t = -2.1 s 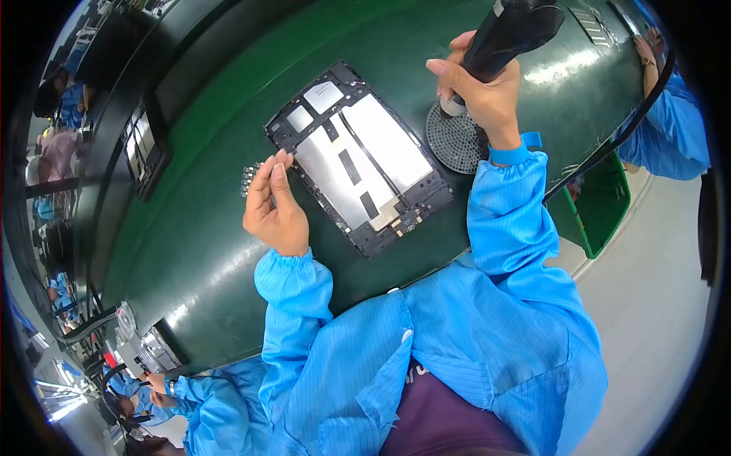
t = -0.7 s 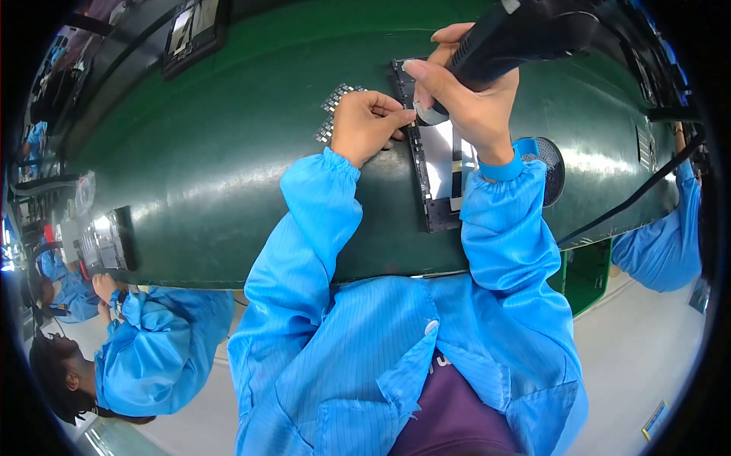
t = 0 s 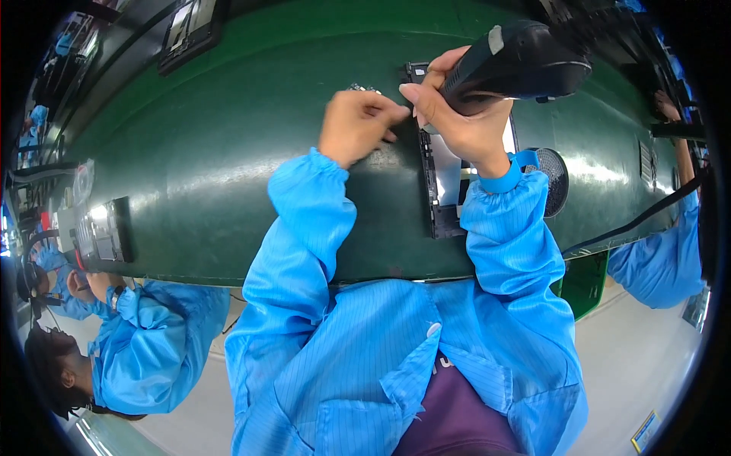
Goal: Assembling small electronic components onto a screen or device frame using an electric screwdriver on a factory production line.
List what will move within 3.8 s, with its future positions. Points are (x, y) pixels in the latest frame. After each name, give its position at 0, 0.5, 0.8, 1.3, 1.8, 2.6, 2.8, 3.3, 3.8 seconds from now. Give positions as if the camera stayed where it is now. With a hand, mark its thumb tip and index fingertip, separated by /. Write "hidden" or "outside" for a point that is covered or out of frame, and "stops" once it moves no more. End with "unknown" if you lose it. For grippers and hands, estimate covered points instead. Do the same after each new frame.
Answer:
black electric screwdriver: (508, 68) (573, 94) (628, 147) (618, 152) (611, 148) (596, 101) (542, 61) (540, 63) (550, 77)
narrow strip of small circuit boards: (361, 89) (375, 119) (370, 135) (364, 127) (336, 125) (329, 123) stops
left hand: (401, 115)/(397, 115) (366, 136)/(351, 110) (365, 134)/(355, 122) (367, 127)/(365, 124) (351, 118)/(346, 115) (415, 157)/(414, 154) (371, 117)/(367, 112) (372, 117)/(369, 112) (427, 152)/(429, 135)
right hand: (405, 93)/(427, 62) (470, 84)/(497, 59) (582, 122)/(604, 108) (574, 132)/(587, 127) (563, 129)/(580, 124) (510, 92)/(537, 62) (448, 79)/(472, 48) (448, 75)/(469, 52) (448, 94)/(467, 64)

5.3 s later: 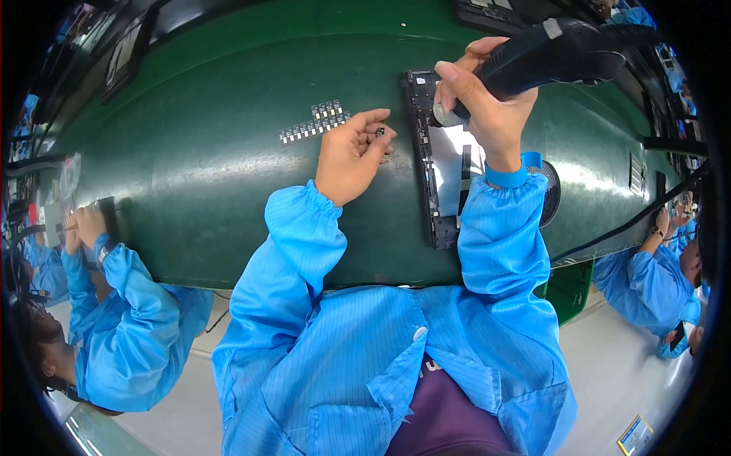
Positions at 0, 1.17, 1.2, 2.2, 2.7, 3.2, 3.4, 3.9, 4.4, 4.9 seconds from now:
black electric screwdriver: (528, 63) (570, 95) (582, 103) (602, 175) (573, 163) (522, 103) (524, 105) (631, 183) (618, 178) (606, 169)
tablet screen frame on black fixture: (457, 157) (457, 157) (457, 157) (399, 69) outside (249, 4) (230, 8) (193, 20) stops
tablet screen frame on black fixture: hidden hidden hidden (490, 14) (490, 14) outside outside (460, 139) (454, 154) (448, 156)
left hand: (390, 136)/(390, 121) (376, 130)/(382, 116) (373, 130)/(377, 114) (437, 131)/(438, 108) (389, 54)/(402, 38) (373, 8)/outside (407, 26)/(405, 3) (414, 224)/(433, 182) (434, 242)/(444, 224) (440, 222)/(449, 217)
right hand: (441, 69)/(461, 47) (512, 84)/(551, 65) (526, 80)/(559, 66) (567, 152)/(583, 148) (529, 149)/(547, 138) (507, 136)/(521, 127) (509, 135)/(522, 124) (594, 153)/(608, 149) (579, 155)/(590, 152) (565, 149)/(580, 145)

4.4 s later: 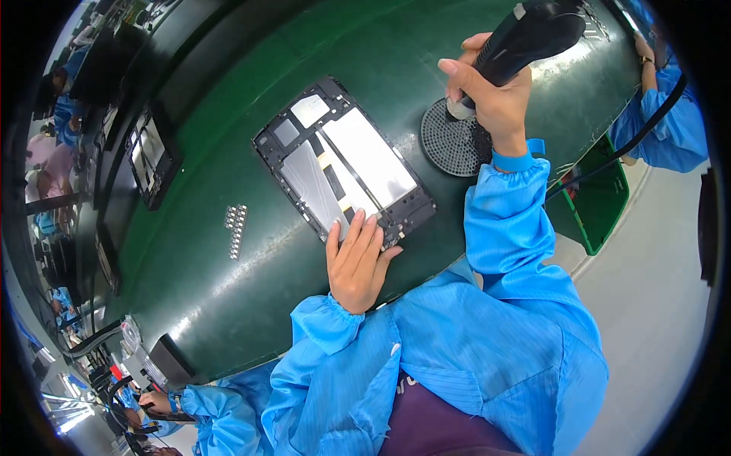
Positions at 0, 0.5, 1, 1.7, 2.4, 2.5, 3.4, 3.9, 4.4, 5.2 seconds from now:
black electric screwdriver: (520, 43) (500, 46) (492, 46) (485, 56) (252, 90) (250, 92) (262, 109) (272, 133) (278, 141) (514, 31)
narrow strip of small circuit boards: (235, 228) (235, 228) (235, 228) (235, 228) (235, 228) (235, 228) (243, 218) (266, 208) (272, 195) (259, 214)
left hand: (388, 251)/(378, 233) (369, 236)/(367, 230) (303, 232)/(298, 227) (290, 174)/(288, 174) (295, 170)/(287, 176) (295, 170)/(287, 177) (239, 219)/(223, 211) (264, 203)/(252, 195) (267, 198)/(257, 193) (252, 214)/(243, 213)
right hand: (447, 64)/(462, 47) (431, 72)/(447, 51) (427, 71)/(442, 54) (411, 78)/(430, 44) (226, 170)/(227, 143) (226, 171)/(226, 145) (235, 179)/(228, 149) (252, 177)/(245, 132) (281, 155)/(253, 141) (549, 40)/(468, 19)

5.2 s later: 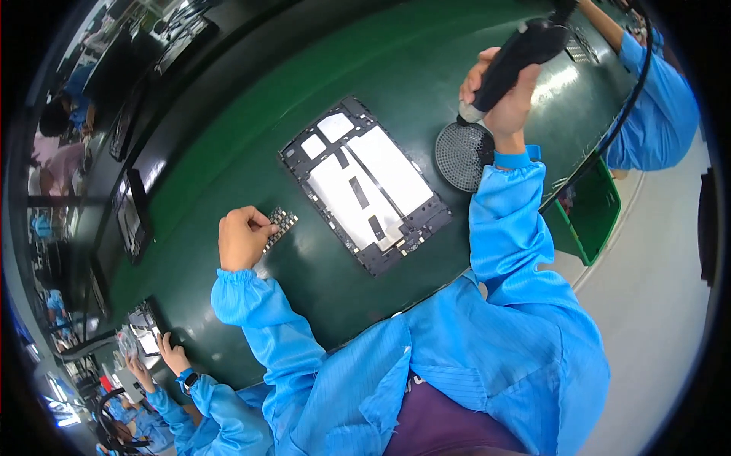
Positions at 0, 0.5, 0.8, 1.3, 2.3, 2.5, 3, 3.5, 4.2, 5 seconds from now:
black electric screwdriver: (514, 63) (487, 63) (488, 67) (509, 59) (277, 117) (277, 116) (273, 128) (303, 91) (431, 78) (405, 88)
tablet screen frame on black fixture: (364, 185) (364, 185) (364, 185) (364, 185) (364, 185) (364, 185) (364, 185) (364, 185) (358, 171) (90, 109)
narrow strip of small circuit boards: (278, 227) hidden hidden hidden hidden hidden hidden hidden (249, 219) (249, 219)
left hand: (271, 227)/(263, 225) (282, 188)/(277, 187) (278, 189)/(272, 187) (273, 185)/(269, 183) (255, 188)/(259, 176) (256, 187)/(260, 176) (255, 187)/(259, 177) (254, 187)/(256, 174) (391, 249)/(382, 221) unknown
right hand: (542, 68)/(477, 53) (512, 68)/(455, 58) (513, 72)/(456, 62) (548, 72)/(460, 44) (295, 112)/(255, 131) (294, 114)/(256, 132) (292, 142)/(254, 151) (334, 86)/(262, 107) (443, 81)/(403, 67) (366, 117)/(380, 87)

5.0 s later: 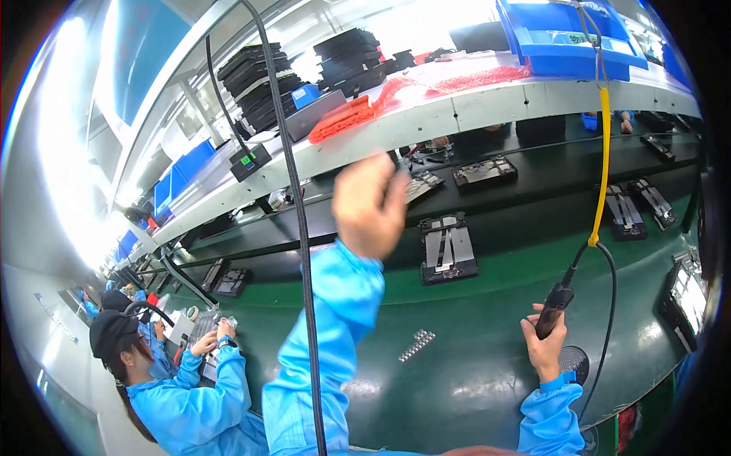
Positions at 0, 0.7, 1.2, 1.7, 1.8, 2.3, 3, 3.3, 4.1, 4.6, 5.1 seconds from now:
black electric screwdriver: (553, 310) (536, 313) (544, 315) (551, 309) (554, 309) (553, 309) (549, 303) (558, 310) (557, 294) stops
red bubble wrap packet: (342, 119) (320, 100) (320, 111) (372, 94) (381, 93) (331, 120) (331, 120) (331, 120) hidden hidden hidden
square panel of small circuit boards: hidden hidden hidden hidden hidden (319, 90) (308, 81) (313, 107) (439, 331) (472, 350) (465, 372)
square panel of small circuit boards: hidden hidden hidden hidden hidden hidden (311, 84) (315, 110) (479, 380) (493, 383) (493, 383)
left hand: (401, 180)/(384, 161) (305, 70)/(303, 96) (295, 98)/(284, 97) (359, 99)/(349, 103) (369, 99)/(360, 99) (313, 69)/(306, 72) (299, 77)/(291, 78) (273, 119)/(280, 128) (425, 344)/(424, 343) (431, 349)/(436, 338) (464, 371)/(468, 371)
right hand: (523, 322)/(539, 304) (510, 328)/(527, 309) (518, 328)/(538, 311) (522, 320)/(547, 300) (527, 322)/(551, 303) (529, 324)/(548, 304) (529, 319)/(553, 298) (547, 327)/(573, 308) (497, 351)/(501, 348) (490, 342)/(489, 332) (484, 351)/(480, 346)

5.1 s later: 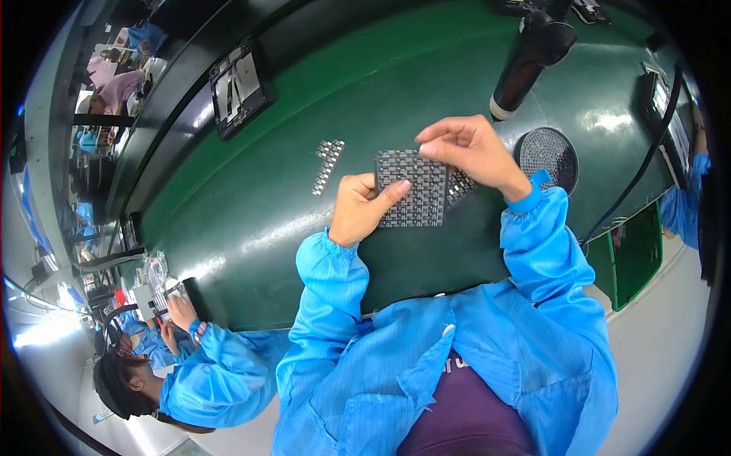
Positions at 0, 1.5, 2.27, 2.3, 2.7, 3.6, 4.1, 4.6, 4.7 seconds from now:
square panel of small circuit boards: (410, 188) (400, 199) (387, 172) (391, 181) (397, 215) (386, 222) (382, 214) (389, 216) (389, 216)
left hand: (408, 188)/(414, 184) (400, 197)/(404, 189) (371, 172)/(378, 172) (384, 182)/(388, 187) (398, 209)/(394, 220) (394, 201)/(388, 214) stops
right hand: (427, 153)/(419, 146) (429, 168)/(422, 161) (418, 150)/(416, 153) (420, 143)/(417, 146) (415, 174)/(416, 178) (421, 180)/(421, 184) (418, 173)/(418, 175) (421, 179)/(419, 183) (421, 181)/(422, 184)

